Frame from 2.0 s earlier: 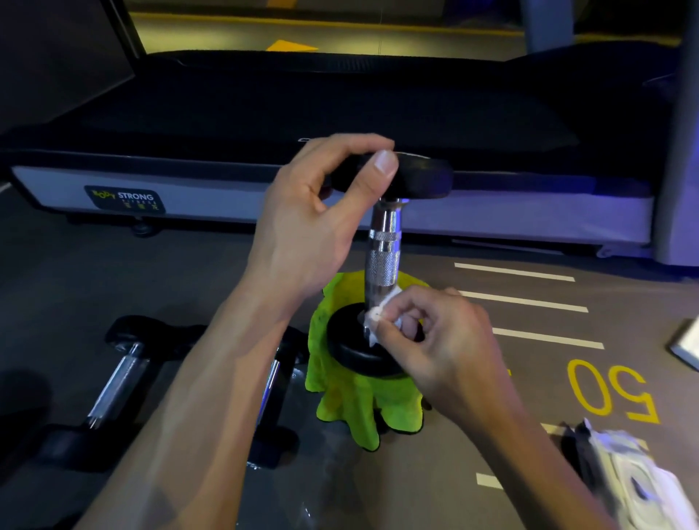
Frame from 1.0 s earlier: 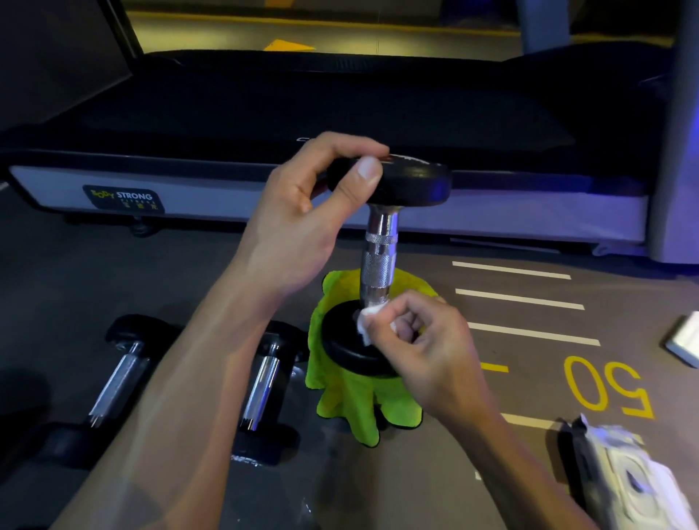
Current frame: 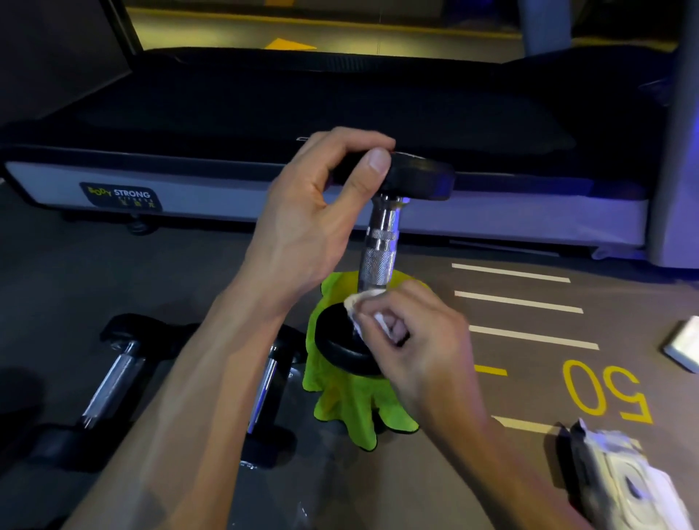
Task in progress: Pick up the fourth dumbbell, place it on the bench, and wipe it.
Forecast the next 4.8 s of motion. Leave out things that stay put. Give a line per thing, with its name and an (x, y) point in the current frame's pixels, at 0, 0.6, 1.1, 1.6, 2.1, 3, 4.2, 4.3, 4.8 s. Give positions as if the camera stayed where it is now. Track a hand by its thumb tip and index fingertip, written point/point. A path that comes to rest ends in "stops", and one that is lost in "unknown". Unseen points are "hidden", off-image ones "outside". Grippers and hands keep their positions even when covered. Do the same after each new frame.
white wet wipe: (366, 307) (397, 243) (392, 248) (394, 224) (398, 210) (372, 312) (405, 275) stops
left hand: (375, 151)/(390, 143) (387, 156)/(398, 145) (383, 154)/(393, 144) (397, 161)/(404, 146) (390, 158)/(397, 143) (386, 158)/(393, 148) stops
right hand: (362, 315)/(361, 319) (389, 238)/(380, 221) (398, 260)/(395, 242) (401, 233)/(404, 235) (401, 216)/(410, 211) (367, 318)/(390, 333) (406, 229)/(411, 249) (410, 221)/(415, 244) (431, 243)/(424, 250)

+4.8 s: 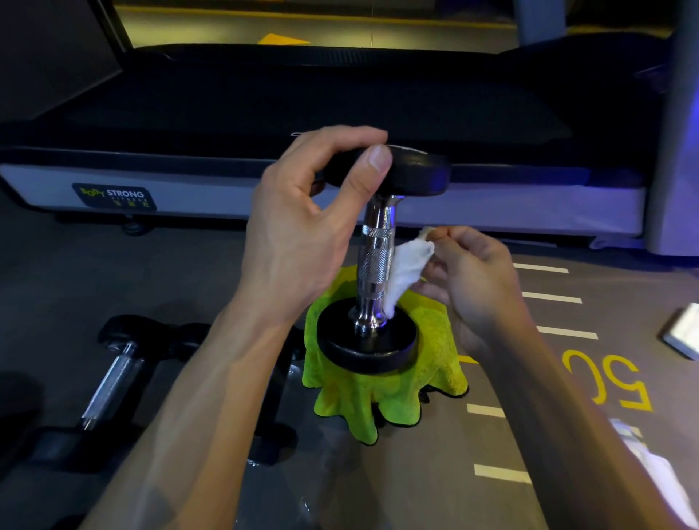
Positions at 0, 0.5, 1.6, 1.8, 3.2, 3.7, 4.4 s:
black dumbbell with chrome handle: (376, 255) (377, 254) (375, 253) (377, 256) (376, 261) (390, 215) (370, 261)
white wet wipe: (406, 269) (409, 269) (393, 276) (420, 261) (394, 227) (391, 228) (387, 228)
left hand: (376, 149)/(380, 137) (378, 150)/(382, 139) (379, 149)/(384, 138) (380, 149)/(385, 137) (369, 166)/(380, 151) (362, 180)/(370, 158) (373, 179)/(379, 151)
right hand: (427, 235)/(421, 242) (433, 242)/(419, 243) (446, 258)/(404, 280) (420, 256)/(411, 240) (402, 205)/(373, 226) (360, 195)/(360, 170) (358, 227)/(353, 251)

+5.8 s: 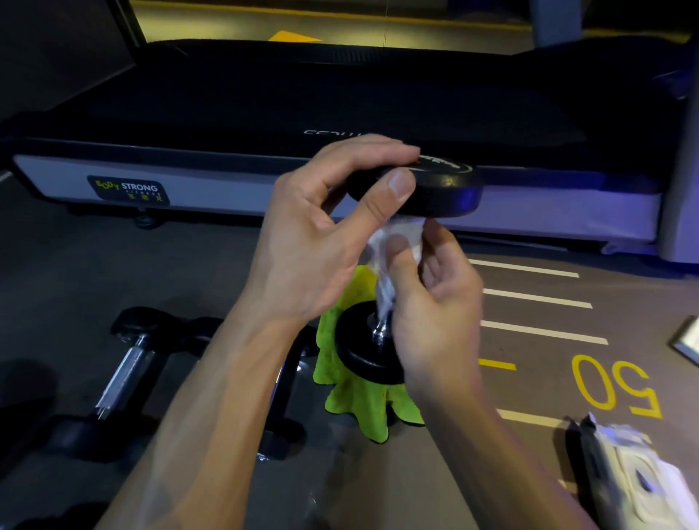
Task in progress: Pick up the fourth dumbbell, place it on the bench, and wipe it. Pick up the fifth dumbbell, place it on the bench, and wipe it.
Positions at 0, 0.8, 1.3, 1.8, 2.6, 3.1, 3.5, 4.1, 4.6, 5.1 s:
black dumbbell with chrome handle: (391, 266) (399, 263) (402, 267) (410, 268) (409, 276) (397, 266) (397, 264) (393, 273) (394, 264) (174, 483)
white wet wipe: (391, 251) (385, 261) (410, 308) (423, 315) (342, 314) (401, 310) (386, 264) (385, 288) (401, 332) (321, 458)
left hand: (398, 181)/(408, 155) (400, 169)/(408, 145) (399, 180)/(401, 157) (419, 175)/(420, 153) (399, 188)/(400, 157) (390, 177)/(394, 155) (383, 171)/(386, 150) (383, 188)/(388, 157) (411, 270)/(377, 237) (203, 452)/(206, 462)
right hand: (398, 235)/(394, 217) (380, 201)/(370, 262) (400, 320)/(382, 300) (420, 306)/(402, 348) (334, 370)/(348, 337) (416, 287)/(374, 255) (408, 240)/(372, 207) (411, 230)/(359, 263) (402, 326)/(389, 337) (334, 437)/(321, 460)

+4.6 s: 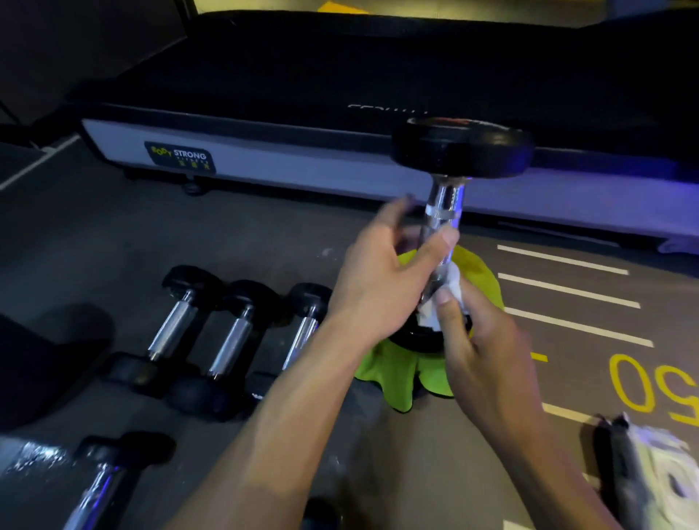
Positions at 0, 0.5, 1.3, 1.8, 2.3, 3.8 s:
black dumbbell with chrome handle: (440, 232) (231, 403) outside outside outside hidden
black dumbbell with chrome handle: (94, 497) (94, 497) (94, 497) (76, 527) (162, 396) (452, 215)
white wet wipe: (440, 301) (353, 409) (253, 515) (276, 512) (372, 393) (484, 273)
left hand: (457, 238)/(422, 207) (250, 386)/(251, 398) outside (117, 472)/(101, 505) (191, 341)/(181, 377) (477, 160)/(430, 100)
right hand: (442, 294)/(427, 304) (368, 389)/(351, 413) (261, 497)/(253, 488) (275, 475)/(285, 495) (382, 379)/(373, 385) (481, 280)/(465, 269)

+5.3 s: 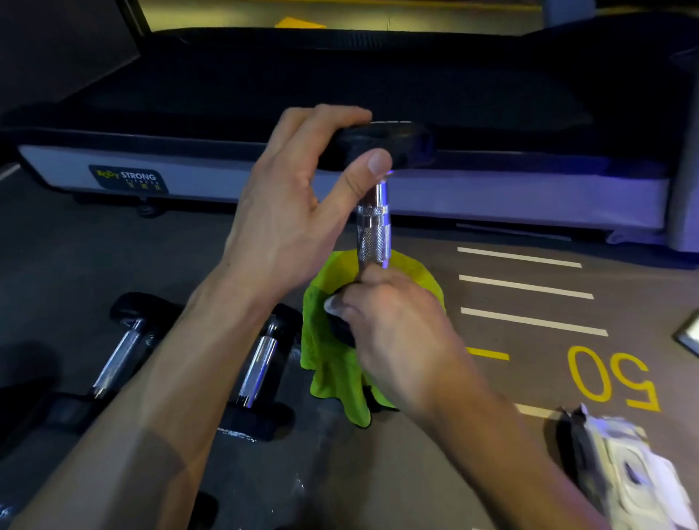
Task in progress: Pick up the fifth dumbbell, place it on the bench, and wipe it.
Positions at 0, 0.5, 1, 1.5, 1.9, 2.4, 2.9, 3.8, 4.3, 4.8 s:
black dumbbell with chrome handle: (374, 232) (371, 234) (370, 235) (374, 229) (370, 220) (377, 221) (377, 224) (364, 219) (368, 224) (373, 229)
white wet wipe: (332, 306) (325, 316) (371, 305) (372, 231) (370, 226) (370, 237) (419, 181) (378, 236) (378, 264) (379, 290)
left hand: (374, 149)/(363, 117) (378, 157)/(366, 121) (388, 156)/(375, 121) (391, 150)/(383, 118) (347, 114)/(377, 109) (365, 118)/(393, 108) (358, 111)/(385, 107) (345, 114)/(371, 108) (342, 121)/(368, 112) (393, 133)/(378, 115)
right hand: (350, 308)/(334, 316) (347, 344)/(325, 336) (364, 303)/(354, 298) (383, 258)/(370, 253) (378, 253)/(359, 237) (381, 252)/(367, 239) (419, 185)/(422, 175) (382, 241)/(372, 222) (391, 271)/(376, 247) (393, 303)/(373, 298)

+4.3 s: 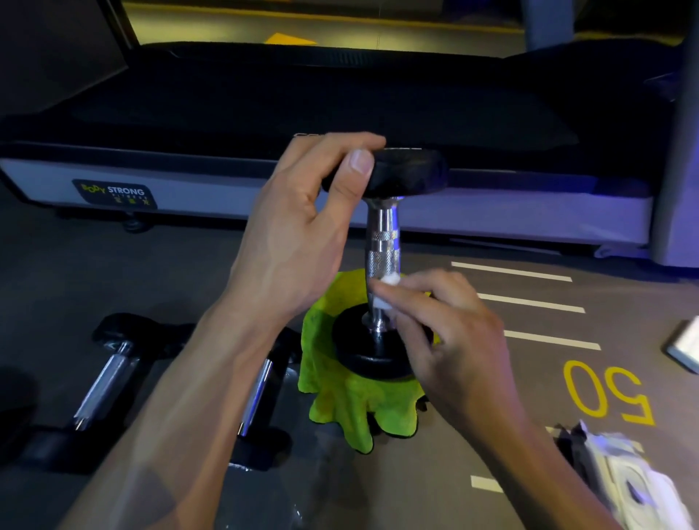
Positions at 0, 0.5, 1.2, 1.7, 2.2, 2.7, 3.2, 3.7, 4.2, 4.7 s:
black dumbbell with chrome handle: (382, 256) (386, 258) (383, 262) (372, 260) (376, 261) (373, 266) (376, 260) stops
white wet wipe: (386, 291) (387, 317) (379, 338) (389, 324) (358, 328) (362, 336) (364, 325) (371, 316) (369, 304) (385, 219)
left hand: (354, 149)/(378, 139) (407, 163)/(388, 143) (396, 172)/(391, 149) (354, 169)/(367, 150) (368, 171)/(379, 156) (368, 173)/(376, 154) (370, 163)/(380, 153) (375, 162)/(385, 154) (379, 163)/(390, 152) (384, 157)/(390, 149)
right hand: (399, 298)/(383, 273) (402, 331)/(381, 326) (399, 353)/(378, 360) (410, 333)/(393, 327) (378, 329)/(359, 325) (385, 337)/(363, 334) (381, 325)/(359, 328) (384, 324)/(369, 321) (386, 310)/(364, 304) (394, 232)/(382, 216)

